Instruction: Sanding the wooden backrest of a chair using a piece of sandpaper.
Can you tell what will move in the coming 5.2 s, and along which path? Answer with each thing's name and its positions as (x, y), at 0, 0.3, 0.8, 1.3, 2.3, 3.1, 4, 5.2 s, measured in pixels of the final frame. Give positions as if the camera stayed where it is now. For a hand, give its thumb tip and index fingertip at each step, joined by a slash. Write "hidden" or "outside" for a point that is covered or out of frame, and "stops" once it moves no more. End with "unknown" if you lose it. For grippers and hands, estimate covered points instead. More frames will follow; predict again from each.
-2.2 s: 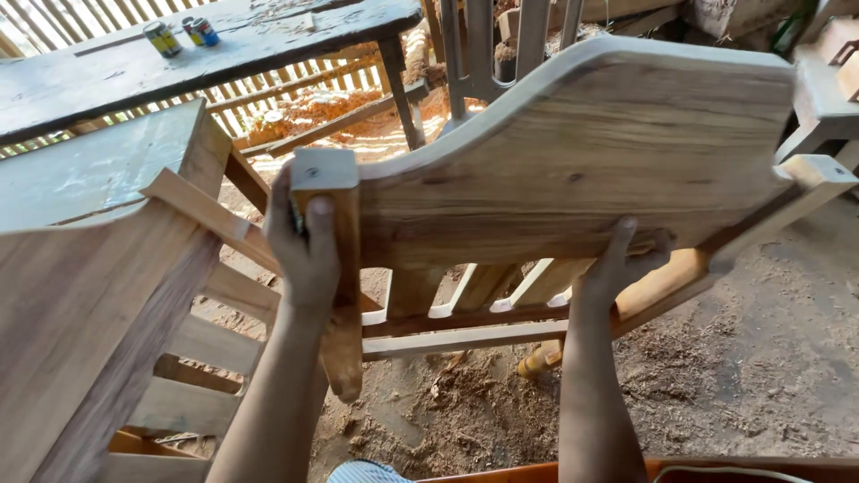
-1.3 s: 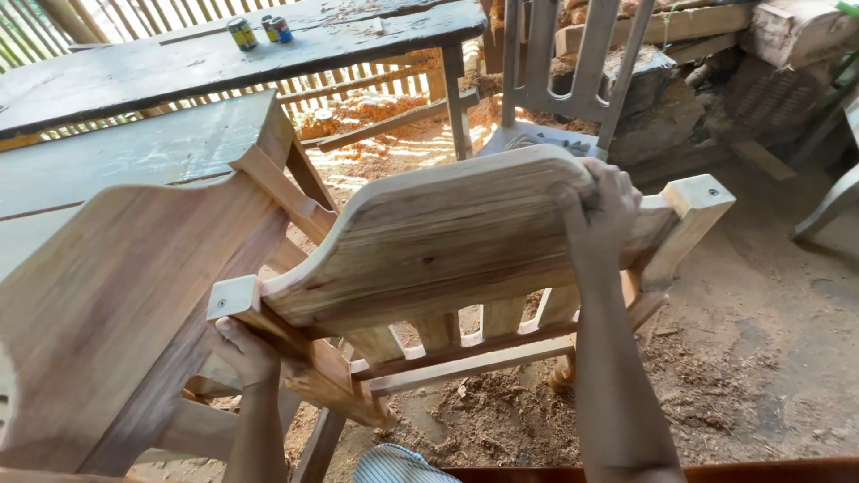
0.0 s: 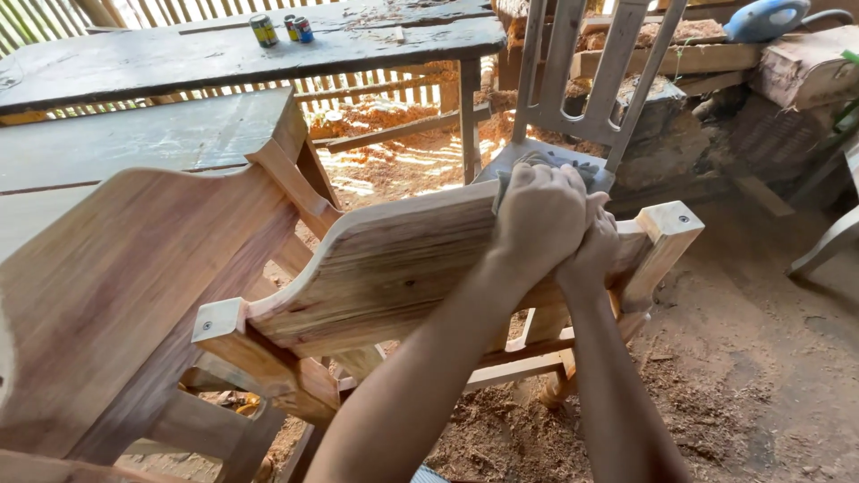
wooden chair backrest frame with slats: (436, 295) (451, 299) (472, 305) (431, 295) (461, 304) (449, 300) (424, 310) (434, 315)
small dark piece of sandpaper: (510, 188) (507, 182) (501, 171) (477, 208) (507, 209) (331, 249) hidden (509, 216)
left hand: (609, 195)/(556, 196) (445, 180)/(423, 220) (502, 168)/(481, 194) (556, 197)/(551, 156) (495, 214)/(468, 181) (306, 229)/(327, 245) (291, 258)/(309, 268) (292, 266)/(309, 274)
right hand: (564, 207)/(563, 205) (582, 202)/(559, 198) (580, 204)/(559, 198) (580, 206)/(562, 197) (567, 189)/(546, 172) (332, 208)/(346, 169) (448, 163)/(479, 144) (515, 176)/(508, 131)

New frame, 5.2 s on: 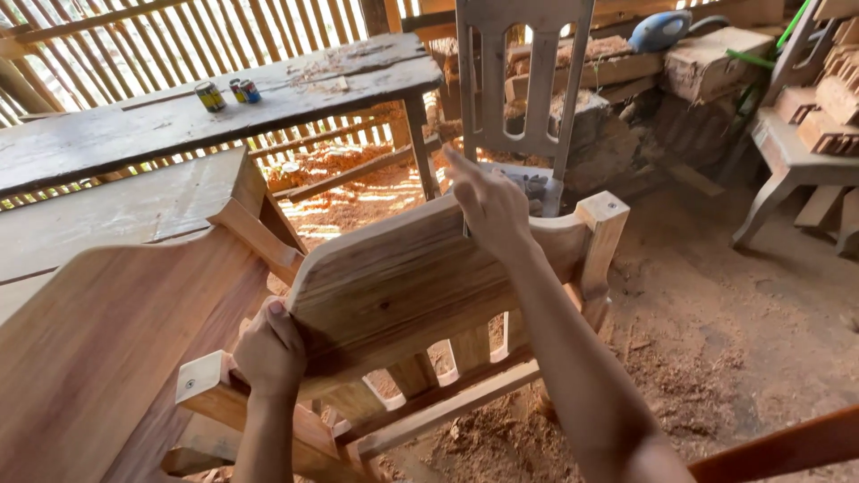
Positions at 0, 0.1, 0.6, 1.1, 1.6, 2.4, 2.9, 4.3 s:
small dark piece of sandpaper: (470, 225) (497, 240) (504, 236) (501, 242) (429, 214) hidden hidden hidden
right hand: (470, 189)/(457, 152) (499, 198)/(481, 171) (505, 193)/(472, 194) (504, 203)/(481, 200) (363, 235)/(379, 177) (427, 202)/(472, 156) (462, 172)/(522, 137) (403, 234)/(412, 209)

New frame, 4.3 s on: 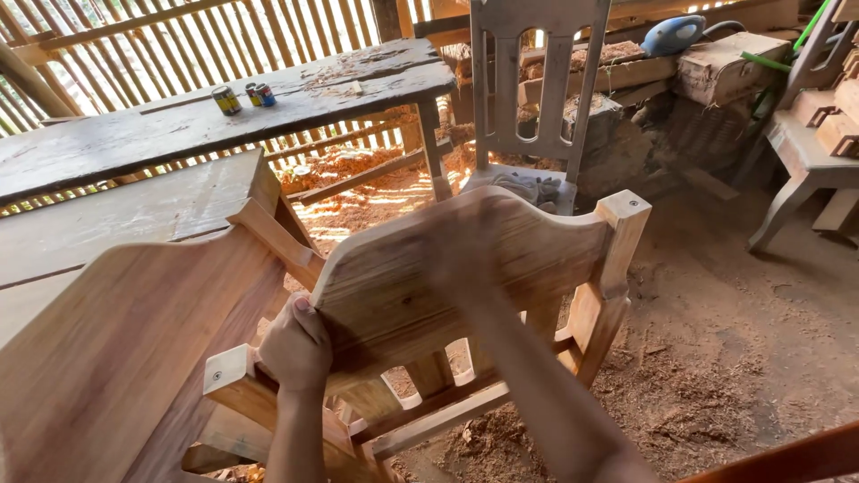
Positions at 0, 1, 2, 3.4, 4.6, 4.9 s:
wooden chair backrest frame with slats: (427, 325) (444, 317) (421, 323) (426, 321) stops
small dark piece of sandpaper: hidden (380, 260) hidden (528, 244) (423, 231) hidden
right hand: (420, 234)/(429, 209) (346, 286)/(363, 241) (431, 274)/(466, 243) (521, 233)/(561, 211) (410, 209)/(432, 159) (507, 179)/(498, 186)

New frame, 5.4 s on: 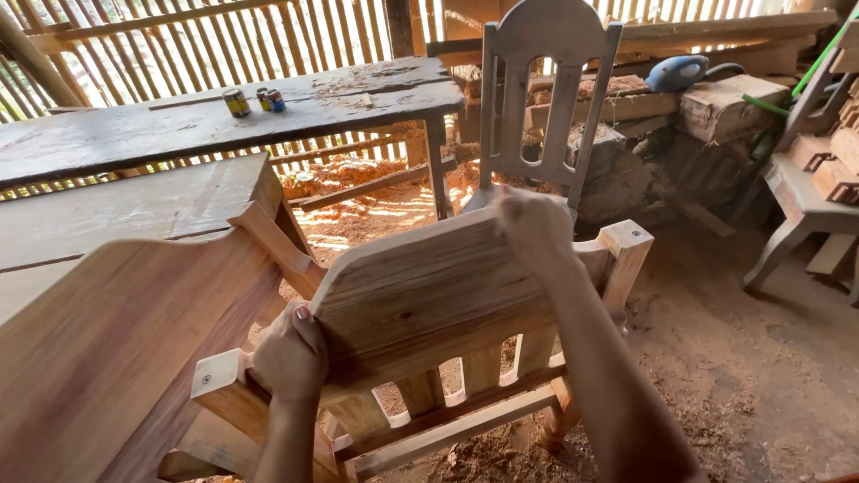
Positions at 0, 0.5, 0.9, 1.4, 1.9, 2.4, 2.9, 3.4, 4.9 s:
small dark piece of sandpaper: hidden hidden (431, 217) hidden hidden hidden (557, 240) (564, 253) (415, 320)
right hand: (484, 197)/(491, 206) (358, 229)/(399, 245) (417, 200)/(443, 201) (543, 210)/(533, 205) (548, 222)/(537, 218) (546, 228)/(546, 220) (545, 235)/(546, 205) (557, 244)/(562, 204) (420, 320)/(447, 287)

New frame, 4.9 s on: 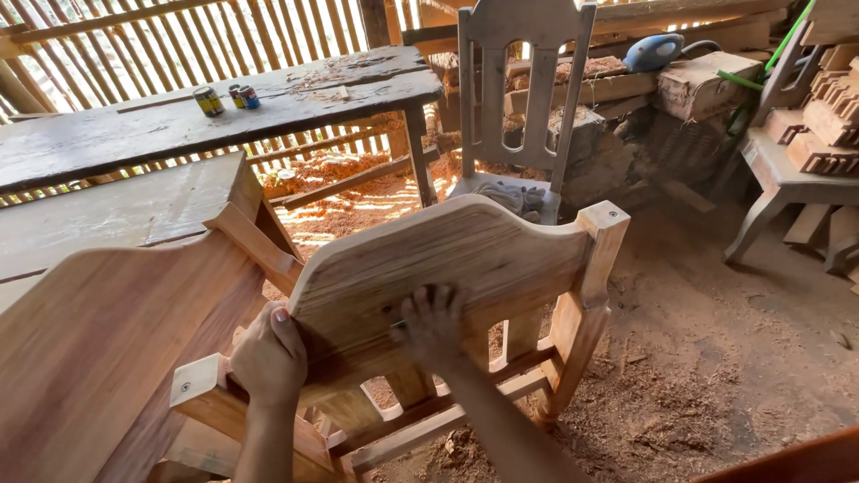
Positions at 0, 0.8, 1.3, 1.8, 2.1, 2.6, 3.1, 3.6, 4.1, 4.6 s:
small dark piece of sandpaper: (400, 315) (528, 283) (545, 301) (522, 273) (540, 263) (542, 259) (575, 238) (559, 233) (556, 228) (558, 225)
right hand: (405, 315)/(430, 281) (537, 276)/(570, 262) (559, 295)/(558, 297) (493, 292)/(531, 267) (531, 286)/(549, 257) (496, 281)/(543, 258) (529, 261)/(571, 241) (525, 260)/(559, 236) (554, 259)/(553, 228) (564, 280)/(557, 219)

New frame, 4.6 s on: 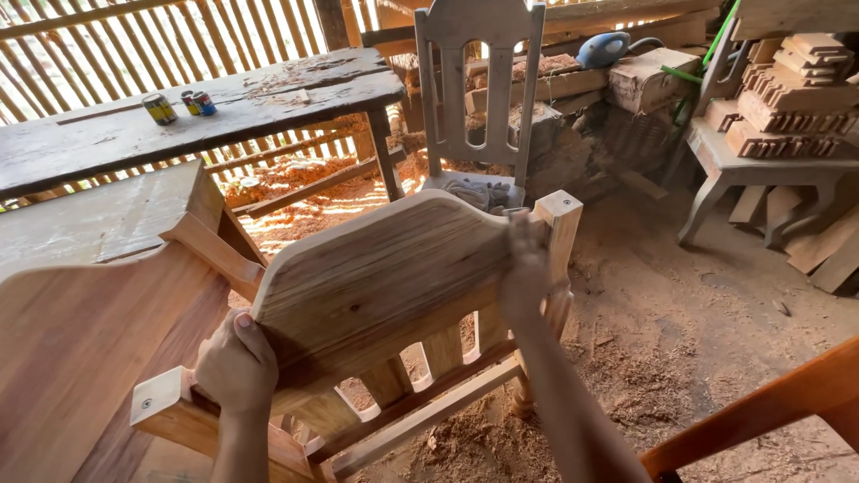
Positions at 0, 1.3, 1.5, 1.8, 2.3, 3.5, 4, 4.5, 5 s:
small dark piece of sandpaper: (518, 217) (482, 233) (502, 242) (499, 239) (496, 235) (491, 236) (456, 236) (457, 223) (487, 230)
right hand: (528, 270)/(517, 211) (501, 252)/(488, 208) (496, 247)/(497, 215) (503, 245)/(496, 214) (495, 240)/(480, 206) (473, 227)/(466, 199) (449, 222)/(423, 190) (433, 209)/(423, 182) (473, 212)/(467, 193)

